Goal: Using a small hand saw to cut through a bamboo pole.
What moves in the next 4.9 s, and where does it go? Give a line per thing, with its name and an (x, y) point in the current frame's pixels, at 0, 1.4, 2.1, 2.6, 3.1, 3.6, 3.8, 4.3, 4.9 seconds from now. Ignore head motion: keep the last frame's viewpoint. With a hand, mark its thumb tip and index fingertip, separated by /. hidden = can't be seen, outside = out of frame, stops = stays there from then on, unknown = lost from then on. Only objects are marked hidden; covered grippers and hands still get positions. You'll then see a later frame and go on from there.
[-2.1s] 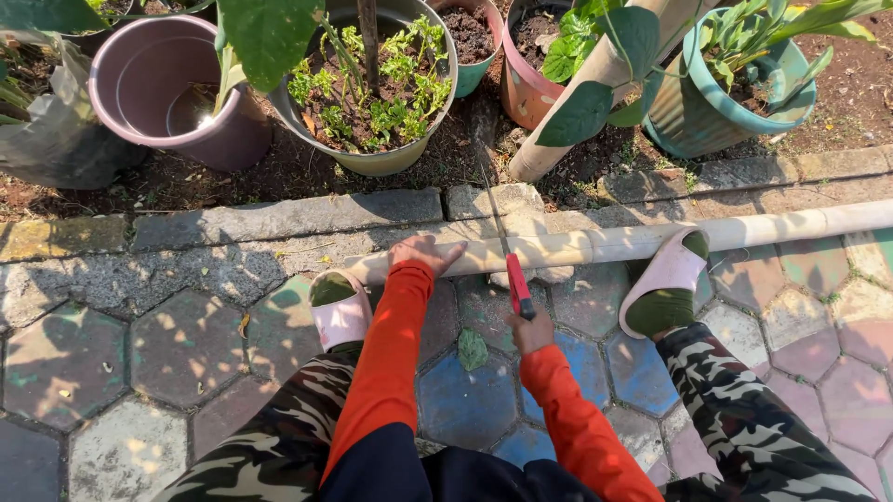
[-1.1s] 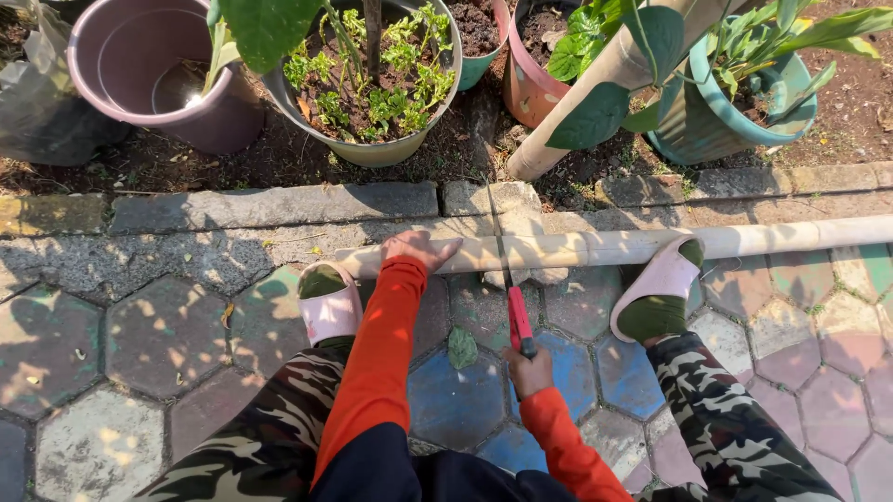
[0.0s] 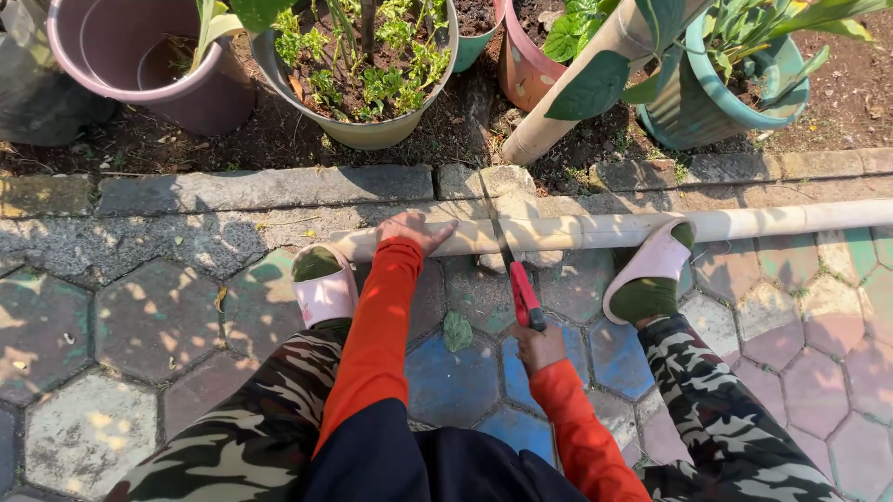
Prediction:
long pale bamboo pole: (611, 231) (612, 232) (606, 237) (611, 224) (614, 220) (623, 226) (627, 226) stops
left hand: (456, 224)/(421, 228) (453, 225)/(418, 238) (453, 228)/(417, 245) (450, 221)/(413, 238) (441, 214)/(416, 224) (454, 209)/(432, 228) stops

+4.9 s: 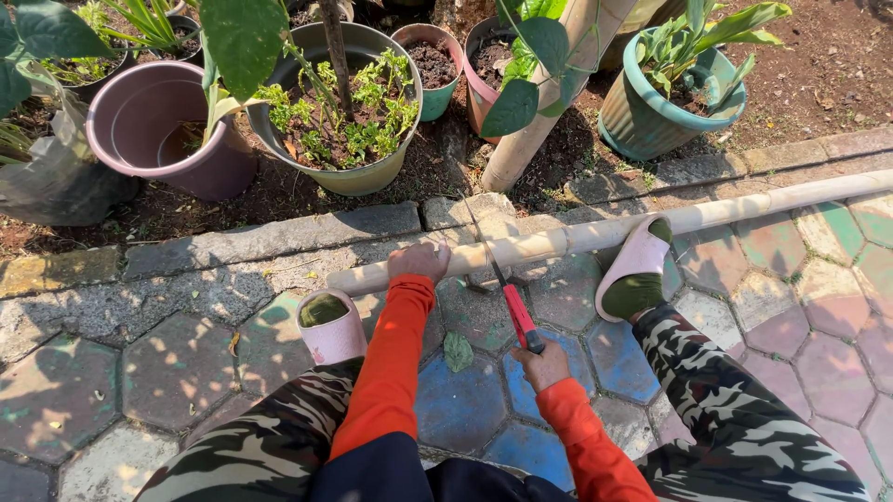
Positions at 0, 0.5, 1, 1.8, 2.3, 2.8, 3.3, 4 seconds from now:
small hand saw with red handle: (507, 284) (498, 260) (502, 271) (501, 265) (502, 262) (494, 239) (486, 227) (489, 240)
left hand: (443, 240)/(428, 259) (459, 249)/(431, 265) (457, 244)/(429, 258) (459, 245)/(431, 259) (459, 239)/(432, 255) (457, 237)/(431, 255) (449, 234)/(428, 253) (435, 230)/(425, 253)
right hand: (513, 349)/(523, 358) (505, 328)/(515, 335) (507, 334)/(516, 335) (506, 327)/(518, 330) (509, 325)/(519, 324) (506, 298)/(510, 302) (491, 287)/(499, 289) (492, 299)/(502, 302)

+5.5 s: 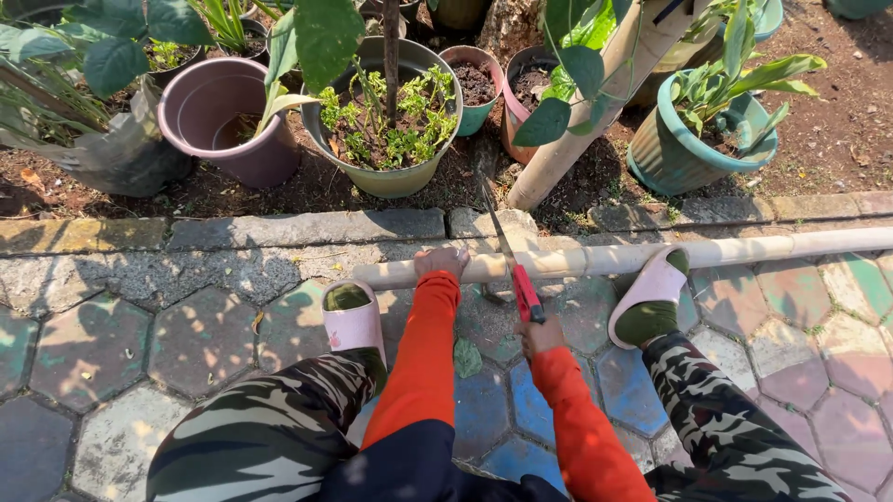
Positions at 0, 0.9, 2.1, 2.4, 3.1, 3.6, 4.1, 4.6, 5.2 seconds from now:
small hand saw with red handle: (515, 264) (514, 273) (518, 251) (501, 236) (519, 264) (518, 264) (518, 277) (509, 255) (516, 264)
right hand: (512, 325)/(527, 323) (513, 334)/(526, 337) (514, 316)/(524, 319) (511, 285)/(514, 291) (518, 324)/(528, 329) (520, 328)/(527, 330) (521, 341)/(529, 345) (513, 314)/(521, 320) (521, 325)/(529, 330)

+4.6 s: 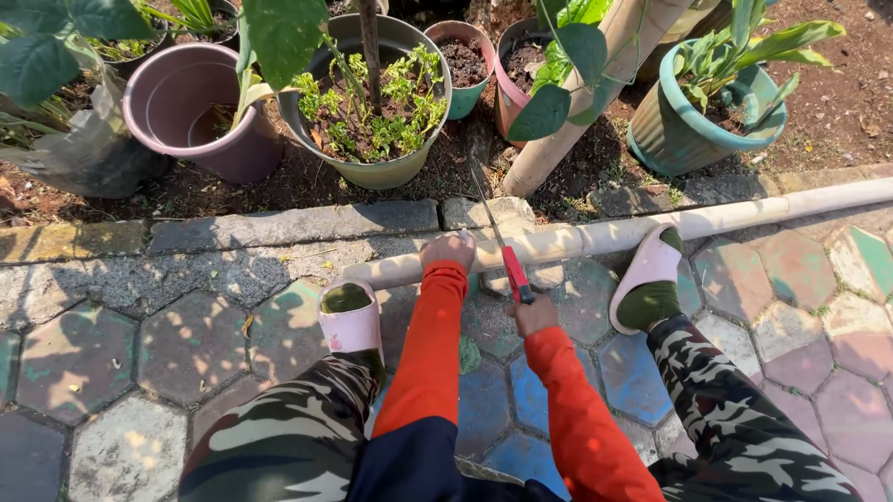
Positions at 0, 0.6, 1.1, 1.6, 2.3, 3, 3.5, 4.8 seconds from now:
small hand saw with red handle: (505, 247) (513, 256) (506, 263) (500, 250) (500, 250) (499, 242) (503, 264) (513, 314)
long pale bamboo pole: (613, 236) (615, 233) (610, 237) (605, 234) (610, 238) (624, 243) (616, 263) (609, 252)
left hand: (461, 231)/(455, 250) (463, 229)/(451, 252) (458, 247)/(452, 242) (443, 252)/(448, 245) (459, 230)/(444, 262) (464, 237)/(455, 252) (464, 258)/(454, 271) (455, 237)/(446, 248)
right hand: (511, 309)/(519, 314) (520, 320)/(528, 324) (510, 326)/(519, 321) (507, 313)/(515, 316) (504, 310)/(511, 315) (501, 304)/(510, 310) (504, 317)/(512, 319) (517, 378)/(517, 367)

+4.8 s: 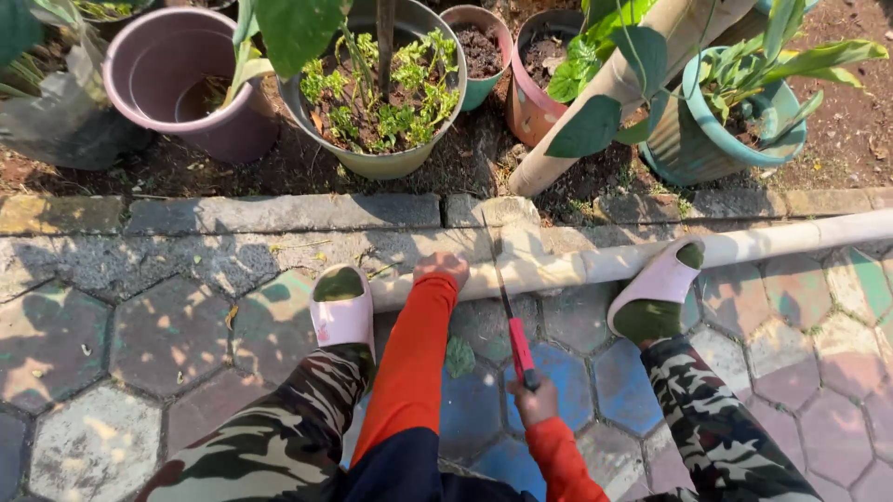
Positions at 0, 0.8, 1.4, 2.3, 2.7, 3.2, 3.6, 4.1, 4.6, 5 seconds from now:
small hand saw with red handle: (512, 318) (492, 271) (501, 319) (499, 272) (501, 271) (501, 283) (504, 314) (508, 317) (515, 318) (513, 302)
long pale bamboo pole: (615, 262) (606, 260) (600, 260) (608, 257) (600, 244) (602, 252) (603, 255) (607, 259) (624, 274) (623, 266)
left hand: (459, 235)/(447, 245) (455, 241)/(443, 261) (451, 250)/(440, 272) (452, 248)/(439, 268) (450, 251)/(437, 276) (451, 255)/(442, 269) (449, 263)/(445, 266) (451, 262)/(433, 277) (463, 265)/(448, 279) (464, 262)/(451, 268)
right hand: (513, 384)/(513, 373) (496, 321)/(500, 325) (502, 379)/(504, 375) (500, 335)/(506, 340) (512, 344)/(515, 351) (511, 361)/(519, 365) (508, 375)/(513, 376) (501, 377)/(510, 382) (511, 384)/(520, 394) (515, 366)/(523, 373)

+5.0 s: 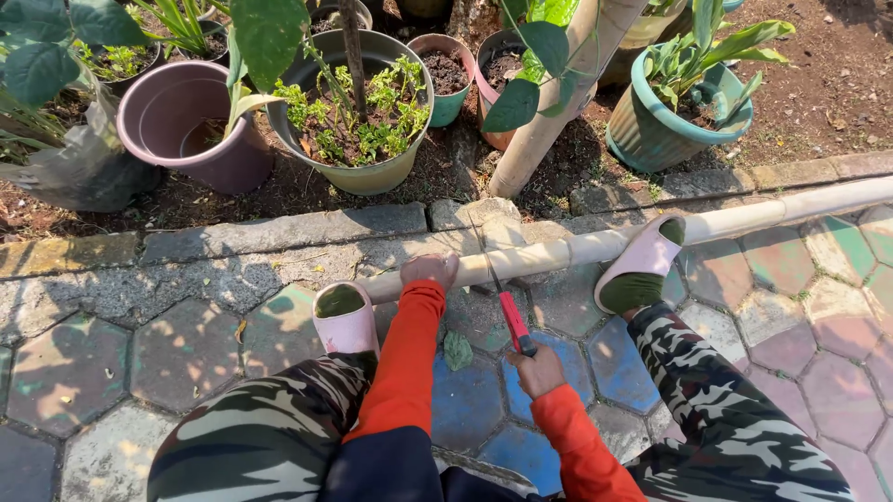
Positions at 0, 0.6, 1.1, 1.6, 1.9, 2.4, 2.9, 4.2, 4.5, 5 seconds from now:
small hand saw with red handle: (502, 291) (487, 247) (497, 257) (492, 255) (493, 261) (490, 242) (489, 254) (500, 255) stops
left hand: (453, 259)/(442, 268) (449, 247)/(434, 262) (452, 246)/(439, 261) (451, 249)/(439, 259) (455, 256)/(439, 271) (467, 268)/(442, 274) (465, 265)/(443, 270) (476, 276)/(453, 278) (475, 268)/(450, 270) (473, 268)/(445, 273)
right hand: (510, 352)/(520, 358) (493, 296)/(497, 303) (502, 322)/(511, 325) (507, 310)/(512, 316) (499, 317)/(513, 316) (497, 300)/(507, 303) (501, 312)/(507, 315) (518, 308)/(516, 316) (516, 324)/(527, 325) (509, 312)/(517, 319)

